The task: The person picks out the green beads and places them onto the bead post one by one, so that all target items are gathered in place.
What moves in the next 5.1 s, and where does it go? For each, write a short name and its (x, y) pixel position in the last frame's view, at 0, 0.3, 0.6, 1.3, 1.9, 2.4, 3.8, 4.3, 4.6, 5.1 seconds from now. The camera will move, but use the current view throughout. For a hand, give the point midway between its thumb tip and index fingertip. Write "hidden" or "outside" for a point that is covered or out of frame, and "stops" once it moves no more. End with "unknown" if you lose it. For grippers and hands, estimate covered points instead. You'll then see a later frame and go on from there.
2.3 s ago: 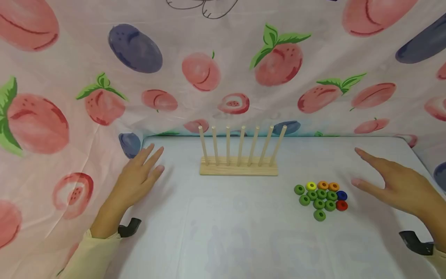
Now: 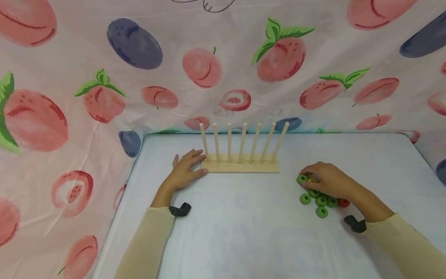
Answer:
green bead: (302, 179) (303, 174) (303, 165) (305, 131) (280, 120) (273, 123) (271, 130) stops
right hand: (301, 182) (304, 176) (303, 167) (304, 130) (281, 121) (272, 124) (272, 129) stops

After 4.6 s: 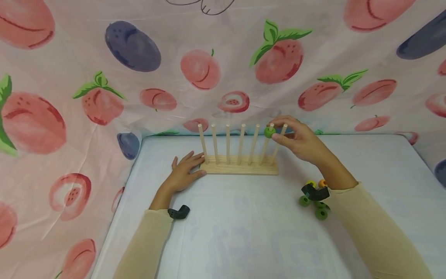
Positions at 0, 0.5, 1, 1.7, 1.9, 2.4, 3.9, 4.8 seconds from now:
green bead: (270, 132) (269, 132) (260, 163) stops
green bead: (312, 194) (312, 194) (312, 194) (312, 194) (312, 194) (312, 194) (312, 180) (311, 167)
right hand: (271, 132) (271, 132) (277, 134) (308, 169) (313, 181) (313, 191) (313, 180) (312, 168)

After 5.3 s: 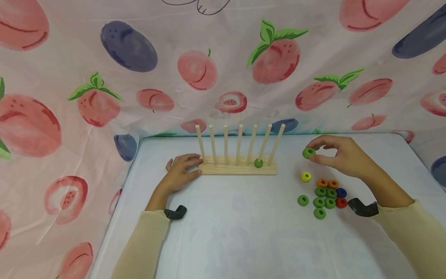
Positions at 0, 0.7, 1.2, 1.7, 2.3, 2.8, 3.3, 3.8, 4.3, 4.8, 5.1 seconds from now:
green bead: (309, 153) (303, 130) (283, 120) (271, 121) (268, 128) (268, 128) (267, 128) (259, 160) stops
right hand: (308, 155) (301, 130) (283, 120) (271, 121) (267, 128) (267, 129) (268, 128) (269, 126) (288, 129) (303, 158) (304, 171)

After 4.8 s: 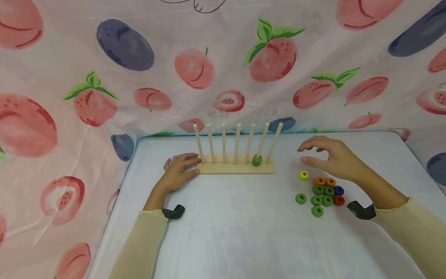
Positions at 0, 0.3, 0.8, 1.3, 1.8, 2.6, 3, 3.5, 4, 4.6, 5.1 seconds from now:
green bead: (301, 198) (301, 198) (301, 198) (301, 198) (301, 198) (302, 190) (303, 184) (303, 176) (301, 166) (297, 150) (293, 133)
right hand: (300, 157) (301, 169) (301, 192) (300, 199) (300, 200) (303, 191) (303, 184) (305, 178) (303, 168) (297, 152) (293, 134)

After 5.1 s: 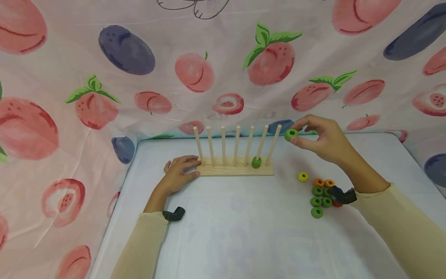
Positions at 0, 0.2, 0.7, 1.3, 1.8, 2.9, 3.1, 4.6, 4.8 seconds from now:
green bead: (291, 135) (286, 129) (272, 122) (267, 126) (266, 127) (265, 131) (265, 131) (257, 157) (257, 157)
right hand: (292, 136) (287, 130) (273, 124) (267, 125) (266, 127) (266, 132) (266, 132) (269, 133) (277, 136)

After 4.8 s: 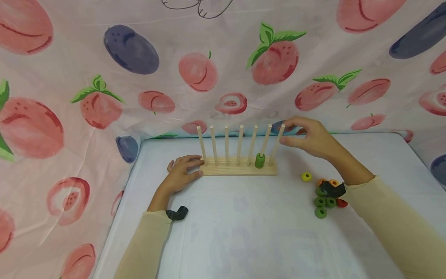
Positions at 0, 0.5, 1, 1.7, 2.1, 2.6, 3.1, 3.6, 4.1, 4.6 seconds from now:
green bead: (320, 191) (320, 191) (320, 191) (320, 191) (319, 190) (318, 188) (318, 188) (318, 187) (319, 179) (317, 167)
right hand: (280, 135) (300, 150) (313, 166) (318, 186) (318, 189) (316, 188) (317, 188) (317, 186) (316, 177) (316, 169)

